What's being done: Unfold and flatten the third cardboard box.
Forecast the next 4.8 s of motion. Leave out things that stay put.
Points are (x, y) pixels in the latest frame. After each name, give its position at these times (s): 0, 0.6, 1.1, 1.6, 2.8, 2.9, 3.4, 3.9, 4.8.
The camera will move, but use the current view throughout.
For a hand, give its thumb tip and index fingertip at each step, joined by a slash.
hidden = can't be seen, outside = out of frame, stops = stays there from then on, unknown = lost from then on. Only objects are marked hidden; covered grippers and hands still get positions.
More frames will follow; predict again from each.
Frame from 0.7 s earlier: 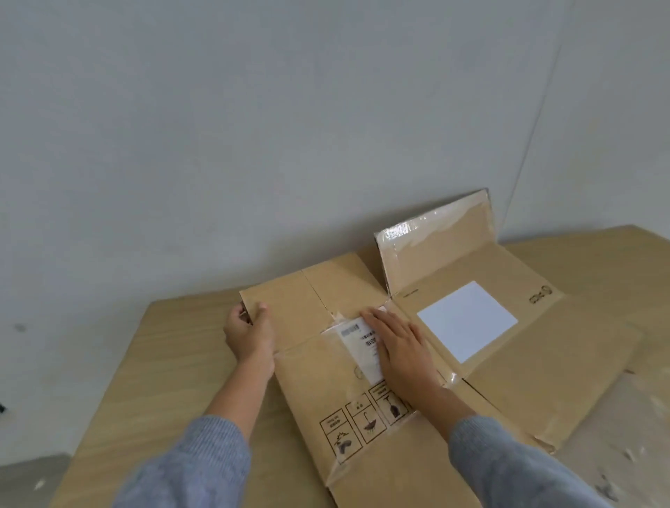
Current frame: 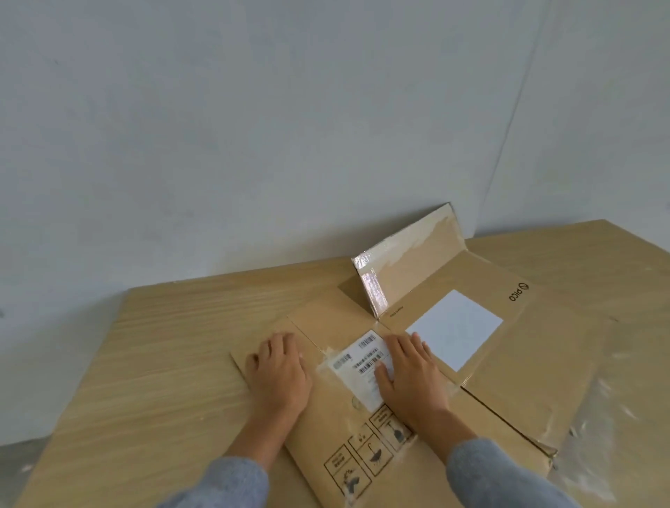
flattened brown cardboard box: (424, 361) (425, 391) (423, 408) (424, 402) (435, 396) (436, 396) (449, 405) (537, 357) outside
left hand: (298, 357)/(292, 345) (361, 356)/(357, 335) (366, 382)/(348, 383) (378, 354)/(353, 332) (337, 368)/(305, 366) (335, 375)/(303, 358) (341, 374)/(318, 364) (424, 321)/(390, 301) outside
right hand: (376, 358)/(383, 336) (405, 414)/(393, 380) (441, 383)/(427, 348) (463, 328)/(465, 301) (509, 354)/(537, 331) (513, 351)/(536, 323) (532, 350)/(543, 325) (630, 303)/(643, 275) outside

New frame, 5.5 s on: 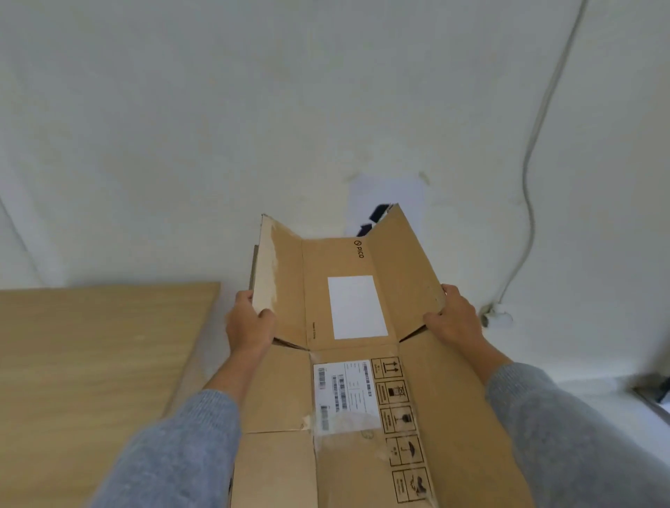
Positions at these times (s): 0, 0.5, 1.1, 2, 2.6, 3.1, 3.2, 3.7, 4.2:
flattened brown cardboard box: (356, 354) (389, 470) outside outside outside stops
left hand: (260, 312)/(255, 294) (317, 438)/(311, 417) (322, 502)/(318, 483) outside outside outside outside outside outside
right hand: (426, 317)/(437, 290) (443, 443)/(441, 424) outside/(437, 496) outside outside outside outside outside outside

